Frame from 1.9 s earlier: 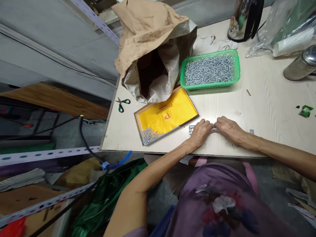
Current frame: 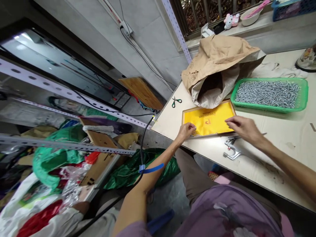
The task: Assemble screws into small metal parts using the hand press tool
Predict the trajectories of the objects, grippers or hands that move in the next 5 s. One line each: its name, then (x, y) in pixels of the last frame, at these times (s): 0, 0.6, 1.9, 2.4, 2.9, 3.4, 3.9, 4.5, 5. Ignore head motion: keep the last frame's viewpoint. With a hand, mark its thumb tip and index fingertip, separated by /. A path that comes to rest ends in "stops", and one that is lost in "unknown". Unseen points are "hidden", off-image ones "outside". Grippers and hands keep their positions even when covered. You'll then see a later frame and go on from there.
silver hand press pliers: (234, 147) (234, 147) (247, 148) (246, 149) (245, 148) (246, 149) (244, 150) (242, 149) (249, 148)
small metal part with screw: hidden (197, 125) (228, 151) (228, 152) (227, 151) (227, 153) (226, 153) (227, 153) hidden
left hand: (195, 128)/(195, 128) (198, 124)/(194, 124) (228, 153)/(225, 156) (227, 155)/(226, 156) (226, 154)/(225, 154) (227, 156)/(225, 156) (227, 156)/(225, 156) (228, 156)/(224, 157) (249, 155)/(253, 143)
right hand: (225, 121)/(223, 123) (196, 119)/(195, 123) (255, 160)/(251, 162) (258, 159)/(251, 162) (257, 159)/(251, 162) (258, 159)/(249, 162) (249, 162)/(249, 137) (250, 157)/(248, 138) (252, 156)/(253, 144)

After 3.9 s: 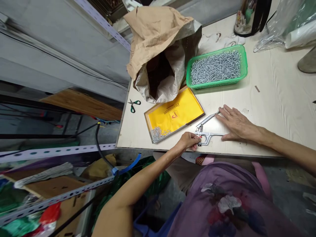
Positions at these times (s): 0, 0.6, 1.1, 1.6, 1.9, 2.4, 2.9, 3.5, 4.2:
silver hand press pliers: (206, 132) (207, 132) (213, 127) (213, 123) (209, 123) (206, 131) (202, 132) (207, 129) (207, 129)
small metal part with screw: (200, 138) (200, 138) hidden hidden hidden hidden (195, 94) hidden hidden
small metal part with screw: hidden hidden hidden hidden hidden hidden hidden (188, 129) (201, 135)
left hand: (202, 140)/(200, 142) (202, 140)/(199, 143) (219, 131)/(220, 119) (220, 123)/(216, 124) (221, 132)/(221, 124) (231, 148)/(232, 144) (169, 128)/(170, 132) (188, 130)/(187, 132) (203, 136)/(200, 139)
right hand: (220, 138)/(214, 116) (220, 133)/(214, 117) (221, 131)/(219, 121) (219, 121)/(221, 124) (221, 130)/(221, 120) (201, 133)/(204, 135) (196, 94)/(194, 97) (221, 134)/(220, 136) (221, 134)/(220, 137)

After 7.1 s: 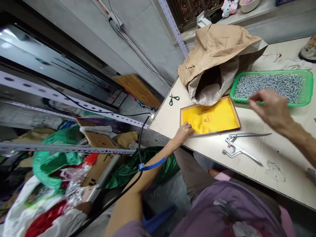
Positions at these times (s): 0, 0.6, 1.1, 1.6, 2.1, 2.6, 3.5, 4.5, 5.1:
silver hand press pliers: (237, 147) (235, 146) (240, 149) (240, 149) (239, 151) (239, 151) (247, 154) (241, 152) (239, 156)
small metal part with screw: hidden (218, 143) (231, 153) (231, 155) (231, 157) (231, 158) hidden hidden hidden
left hand: (192, 130)/(192, 133) (218, 142)/(217, 143) (233, 155)/(229, 155) (233, 156)/(230, 158) (232, 159)/(231, 160) (230, 157)/(227, 161) (251, 159)/(251, 154) (255, 166)/(260, 166) (192, 131)/(192, 134)
right hand: (247, 100)/(243, 102) (247, 155)/(247, 157) (253, 155)/(252, 159) (253, 155)/(252, 159) (252, 160)/(250, 137) (253, 157)/(253, 145) (257, 160)/(258, 157) (222, 149)/(218, 153) (255, 139)/(249, 136)

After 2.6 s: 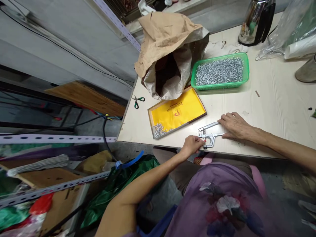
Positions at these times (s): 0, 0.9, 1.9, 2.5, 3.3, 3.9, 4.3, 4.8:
silver hand press pliers: (210, 133) (217, 133) (210, 133) (210, 137) stops
left hand: (204, 140)/(202, 145) (220, 136)/(220, 132) (224, 141)/(228, 139) (165, 128)/(166, 131) (194, 143)/(198, 143) (204, 143)/(203, 145) stops
right hand: (222, 134)/(220, 124) (224, 135)/(225, 132) (191, 136)/(191, 141) (217, 118)/(214, 117) (222, 140)/(223, 143) (225, 141)/(224, 144) (221, 144)/(219, 135) (219, 142)/(216, 123)

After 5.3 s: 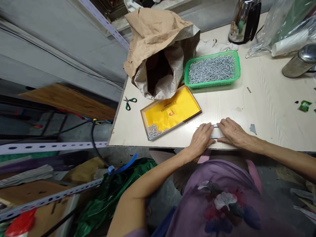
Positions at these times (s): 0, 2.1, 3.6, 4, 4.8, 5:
silver hand press pliers: (211, 132) (195, 130) (207, 132) stops
left hand: (213, 139)/(214, 129) (209, 136)/(213, 136) (204, 139)/(200, 140) (202, 141)/(201, 143) (201, 141)/(200, 144) (207, 137)/(205, 135)
right hand: (218, 137)/(217, 128) (186, 123)/(188, 125) (218, 136)/(219, 137) (218, 135)/(220, 138) (218, 136)/(216, 121) (219, 135)/(219, 125)

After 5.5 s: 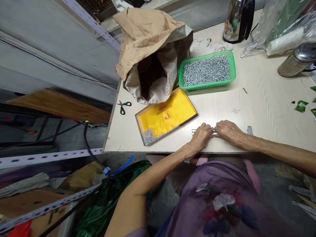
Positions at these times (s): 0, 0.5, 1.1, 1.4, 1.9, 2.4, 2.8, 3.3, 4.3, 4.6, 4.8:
silver hand press pliers: (209, 132) (203, 132) (201, 132) (203, 137) stops
small metal part with screw: hidden hidden hidden hidden hidden hidden (168, 117) (156, 115) (148, 115) (157, 117) (158, 118)
left hand: (214, 134)/(211, 135) (214, 142)/(221, 136) (197, 155)/(203, 151) (156, 133)/(151, 127) (156, 111)/(158, 108) (164, 117)/(166, 119) (171, 117)/(169, 118) (159, 114)/(157, 117) (149, 118)/(149, 114) (156, 116)/(159, 117) (157, 115)/(158, 118)
right hand: (214, 134)/(216, 132) (217, 122)/(217, 121) (190, 140)/(193, 141) (198, 90)/(200, 92) (209, 91)/(208, 89) (205, 119)/(206, 120) (166, 116)/(168, 116) (155, 114)/(156, 116) (160, 121)/(161, 125) (157, 117)/(158, 118) (157, 117)/(159, 118)

